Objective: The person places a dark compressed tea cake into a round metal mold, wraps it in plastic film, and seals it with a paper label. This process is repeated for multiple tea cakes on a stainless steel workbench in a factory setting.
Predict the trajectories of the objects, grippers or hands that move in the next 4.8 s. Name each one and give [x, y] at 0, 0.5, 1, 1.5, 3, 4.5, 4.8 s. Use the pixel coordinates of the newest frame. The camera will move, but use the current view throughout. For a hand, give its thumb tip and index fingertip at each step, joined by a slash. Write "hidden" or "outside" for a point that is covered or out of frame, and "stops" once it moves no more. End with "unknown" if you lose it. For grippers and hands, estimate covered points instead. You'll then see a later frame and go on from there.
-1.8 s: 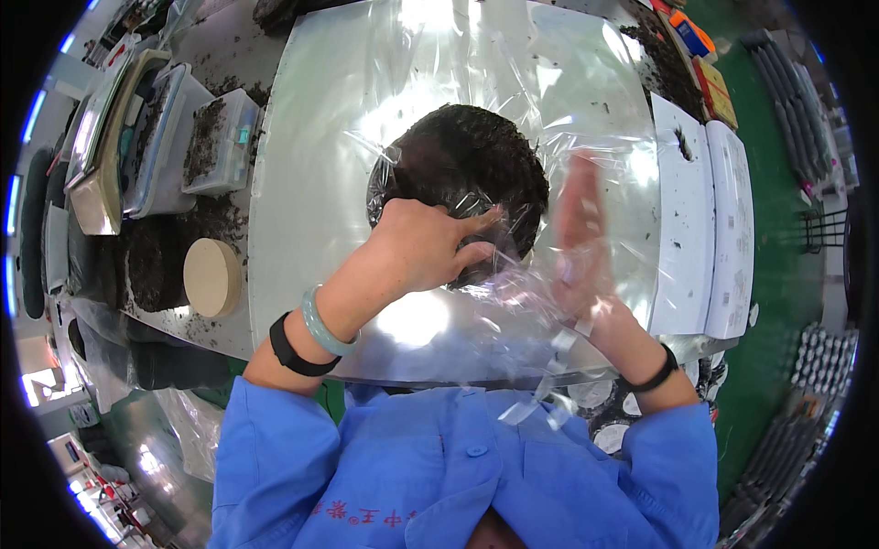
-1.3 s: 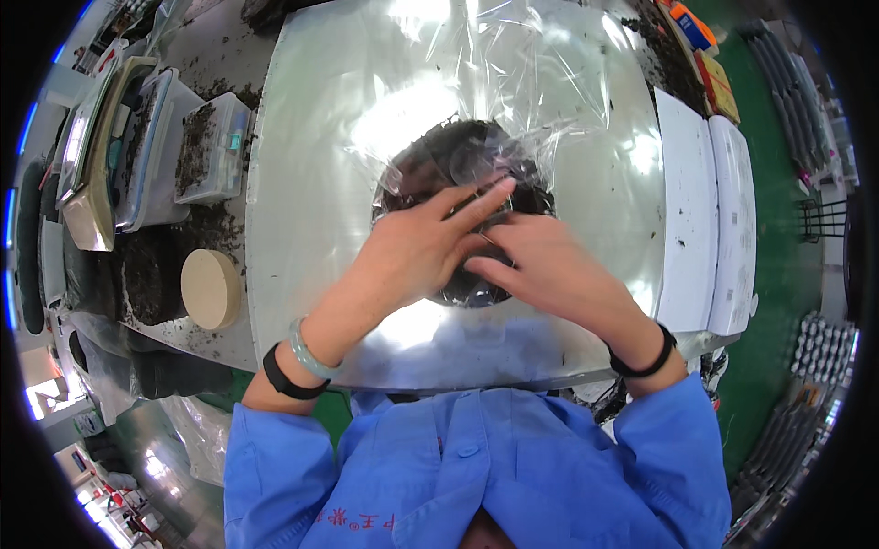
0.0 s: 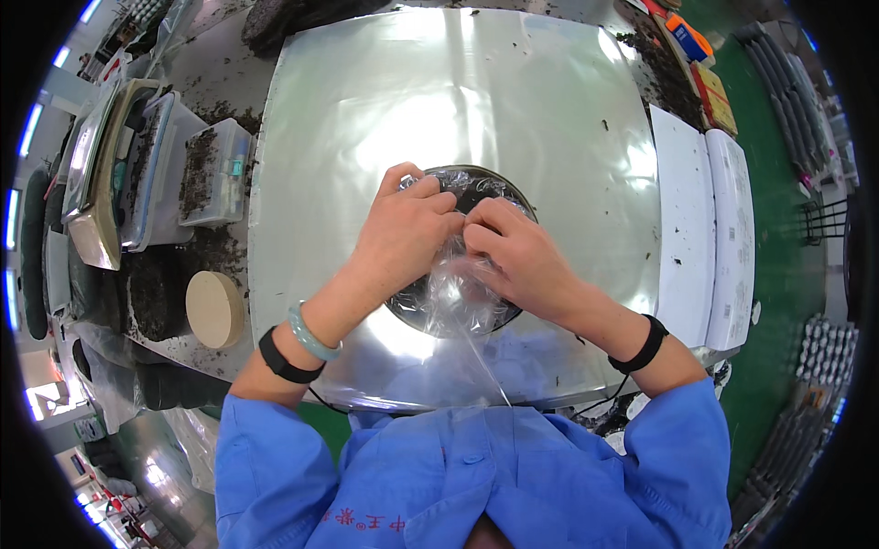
round metal ring mold: [457, 250] [457, 250] [457, 250] [457, 250] [457, 250] [484, 271] [442, 280]
dark round tea cake: [457, 251] [454, 252] [453, 253] [458, 252] [458, 252] [474, 272] [465, 266]
clear plastic film sheet: [460, 261] [455, 252] [455, 249] [437, 243] [455, 250] [474, 273] [465, 266]
round white printed label: hidden hidden hidden hidden [693, 280] [470, 268] [466, 259]
left hand: [439, 234]/[450, 224] [453, 269]/[456, 238] [448, 268]/[455, 240] [418, 270]/[435, 240] [451, 287]/[452, 254] [454, 203]/[456, 176] [378, 207]/[381, 173]
right hand: [464, 278]/[471, 242] [479, 275]/[482, 241] [484, 215]/[496, 163] [667, 281]/[688, 258] [675, 319]/[682, 259] [445, 324]/[433, 263] [446, 284]/[444, 232]

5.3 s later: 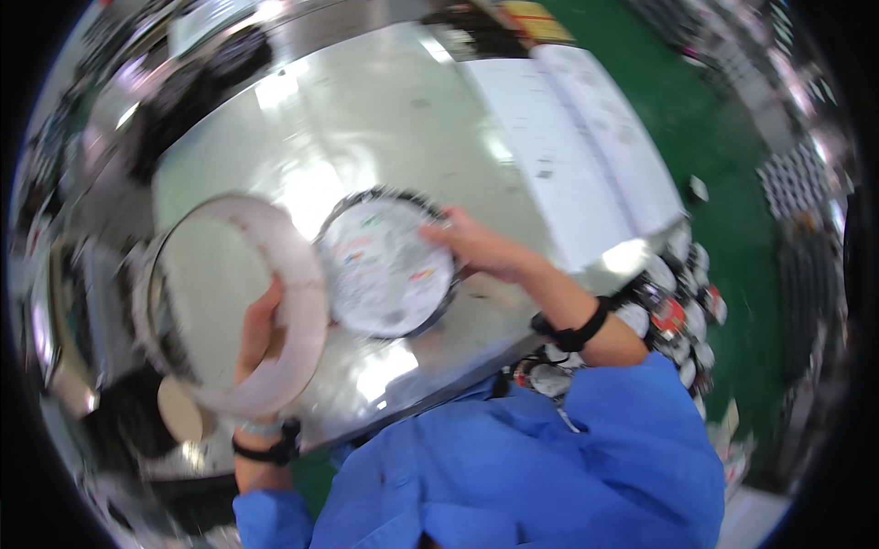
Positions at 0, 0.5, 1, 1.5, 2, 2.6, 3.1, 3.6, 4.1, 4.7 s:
round metal ring mold: [236, 305] [345, 244] [365, 215] [343, 262] [296, 202] [295, 187] stops
dark round tea cake: [387, 264] [730, 199] hidden hidden hidden hidden hidden hidden hidden hidden
clear plastic film sheet: [387, 264] [730, 199] hidden hidden hidden hidden hidden hidden hidden hidden
round white printed label: [385, 265] [740, 199] hidden hidden hidden hidden hidden hidden hidden hidden
clear plastic film sheet: hidden hidden [333, 324] [345, 327] [347, 263] [336, 229] stops
dark round tea cake: hidden hidden hidden hidden [127, 141] [127, 141] [127, 141] [147, 128] [180, 8] [467, 150]
dark round tea cake: hidden hidden hidden hidden [138, 157] [138, 157] [138, 157] [157, 144] [186, 25] [465, 171]
cardboard disc with red face: hidden hidden hidden hidden hidden [172, 402] [187, 414] [188, 417] [186, 411] [130, 390]
left hand: [276, 277]/[310, 275] [298, 299]/[289, 275] [296, 433]/[290, 415] [288, 390]/[285, 387] [267, 389]/[267, 390] [221, 392]/[203, 373] [228, 436]/[201, 418] [231, 439]/[205, 422] [223, 428]/[201, 413] [120, 406]/[113, 397]
right hand: [426, 224]/[437, 221] [492, 248]/[502, 194] [395, 283]/[420, 241] [419, 322]/[433, 289] [371, 291]/[350, 238] [461, 92]/[456, 57] [185, 109]/[149, 99] [165, 134]/[149, 131] [206, 11]/[185, 5] [513, 187]/[479, 144]

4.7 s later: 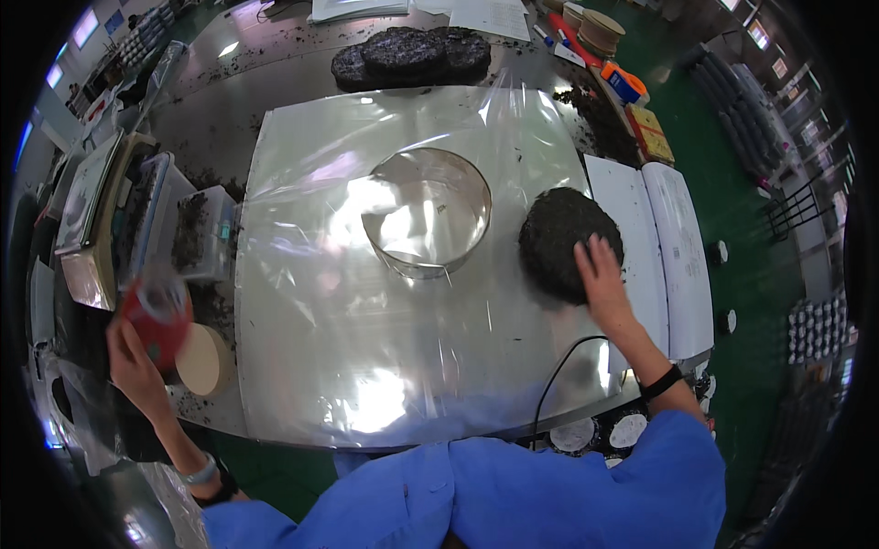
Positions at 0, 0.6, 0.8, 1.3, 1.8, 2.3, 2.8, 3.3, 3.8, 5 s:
dark round tea cake: [571, 240] [576, 234] [568, 239] [567, 160] [424, 211] [419, 217] [398, 253] [411, 269] hidden hidden
dark round tea cake: [564, 258] [563, 250] [563, 250] [563, 250] [563, 250] [563, 250] [563, 250] [567, 238] [429, 221] [407, 259]
cardboard disc with red face: [157, 316] [522, 263] [430, 194] [424, 205] hidden hidden hidden hidden hidden hidden
left hand: [139, 325]/[133, 312] [471, 293]/[500, 275] [407, 223]/[433, 209] [393, 222]/[401, 201] [407, 255]/[394, 169] [402, 262]/[398, 199] [385, 297]/[371, 243] [404, 307]/[408, 273] [393, 206]/[359, 179] [372, 271]/[373, 224]
right hand: [593, 284]/[582, 239] [557, 298]/[569, 239] [548, 291]/[567, 236] [603, 180]/[624, 142] [461, 247]/[437, 162] [446, 258]/[427, 184] [443, 404]/[425, 363] [563, 285]/[562, 248] [475, 199]/[481, 177] [417, 287]/[390, 257]

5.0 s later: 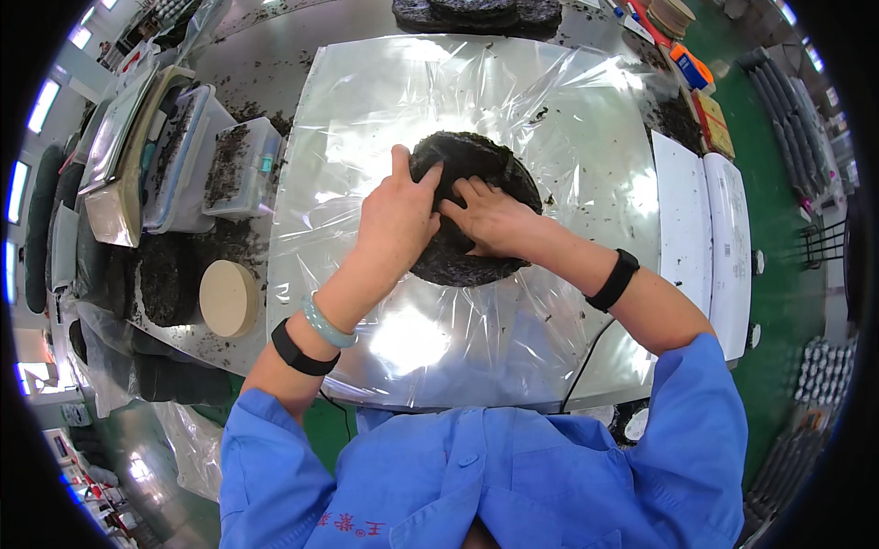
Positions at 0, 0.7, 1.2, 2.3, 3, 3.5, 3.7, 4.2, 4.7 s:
clear plastic film sheet: [464, 226] [464, 226] [460, 237] [480, 226] [514, 205] [501, 161] [505, 165] [517, 174] [466, 218]
dark round tea cake: [470, 209] [466, 210] [471, 208] [466, 214] [469, 214] [472, 214] [472, 222] [471, 228] [475, 228]
left hand: [429, 217]/[436, 168] [362, 185]/[323, 142] [419, 260]/[413, 174] [476, 271]/[452, 245] [466, 264]/[475, 242] [496, 254]/[518, 198] [490, 255]/[510, 200] [501, 239]/[509, 185] [458, 220]/[462, 161]
right hand: [473, 241]/[448, 205] [437, 265]/[420, 197] [438, 256]/[422, 192] [499, 319]/[491, 259] [530, 275]/[558, 203] [491, 256]/[505, 257] [558, 150]/[561, 146] [546, 167]/[530, 140] [454, 282]/[463, 202]

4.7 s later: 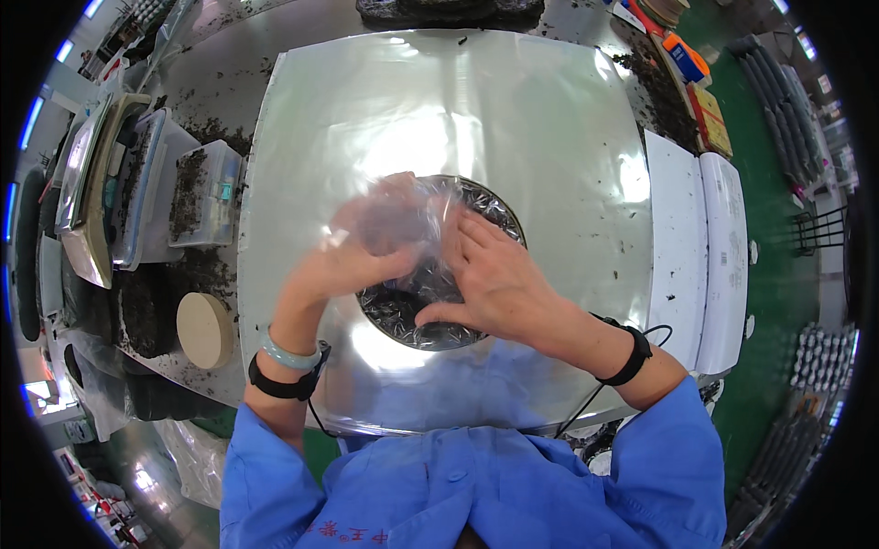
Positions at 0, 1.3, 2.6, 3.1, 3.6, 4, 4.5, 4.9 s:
round metal ring mold: [441, 262] [441, 262] [441, 262] [441, 262] [441, 262] [430, 277] [463, 294] [347, 269]
clear plastic film sheet: [433, 247] [423, 251] [440, 262] [442, 261] [429, 279] [429, 279] [459, 298] [456, 289]
dark round tea cake: [441, 262] [438, 267] [438, 267] [438, 267] [438, 267] [438, 267] [459, 295] [456, 289]
round white printed label: hidden hidden [811, 271] [445, 251] [436, 276] [425, 280] [456, 294] [456, 286]
left hand: [420, 257]/[424, 186] [414, 279]/[434, 242] [437, 287]/[444, 256] [433, 285]/[441, 260] [307, 286]/[325, 241] [403, 308]/[335, 224] [417, 234]/[422, 211] [264, 255]/[282, 239]
right hand: [421, 319]/[427, 232] [688, 288]/[703, 270] [821, 280]/[822, 281] [476, 322]/[472, 247] [410, 323]/[398, 235] [411, 324]/[380, 241] [428, 349]/[412, 292] [525, 220]/[542, 178]

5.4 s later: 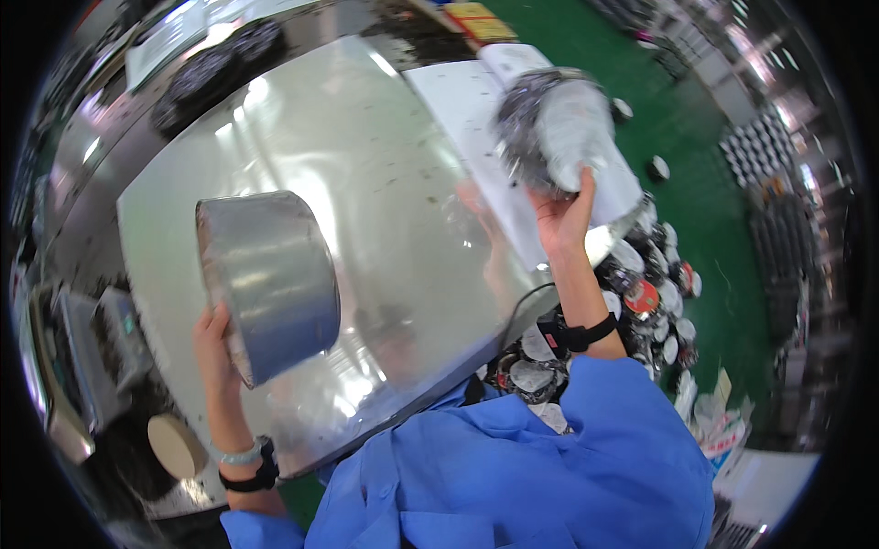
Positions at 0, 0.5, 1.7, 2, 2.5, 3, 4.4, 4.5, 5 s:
round metal ring mold: [268, 285] [322, 216] [261, 250] [247, 225] stops
clear plastic film sheet: hidden [311, 315] [317, 277] [314, 259] [295, 251] stops
cardboard disc with red face: hidden hidden hidden [167, 443] [167, 443] [179, 452] [221, 222] hidden hidden
dark round tea cake: hidden hidden hidden hidden [175, 75] [191, 70] [224, 166] [212, 206] [220, 219]
dark round tea cake: hidden hidden hidden hidden [181, 89] [203, 85] [430, 178] stops
left hand: [221, 310]/[230, 299] [286, 469]/[290, 434] [189, 391]/[178, 404] [270, 410]/[266, 409] [179, 434]/[159, 418] [212, 471]/[183, 455] [177, 235]/[164, 208] [172, 216]/[156, 192] [263, 274]/[226, 237]
right hand: [578, 166]/[555, 160] [359, 293]/[367, 249] [306, 310]/[297, 248] [350, 337]/[338, 293] [326, 105]/[330, 86] [222, 81]/[205, 72] [332, 98]/[332, 41] [281, 146]/[280, 109] [299, 245]/[239, 178]

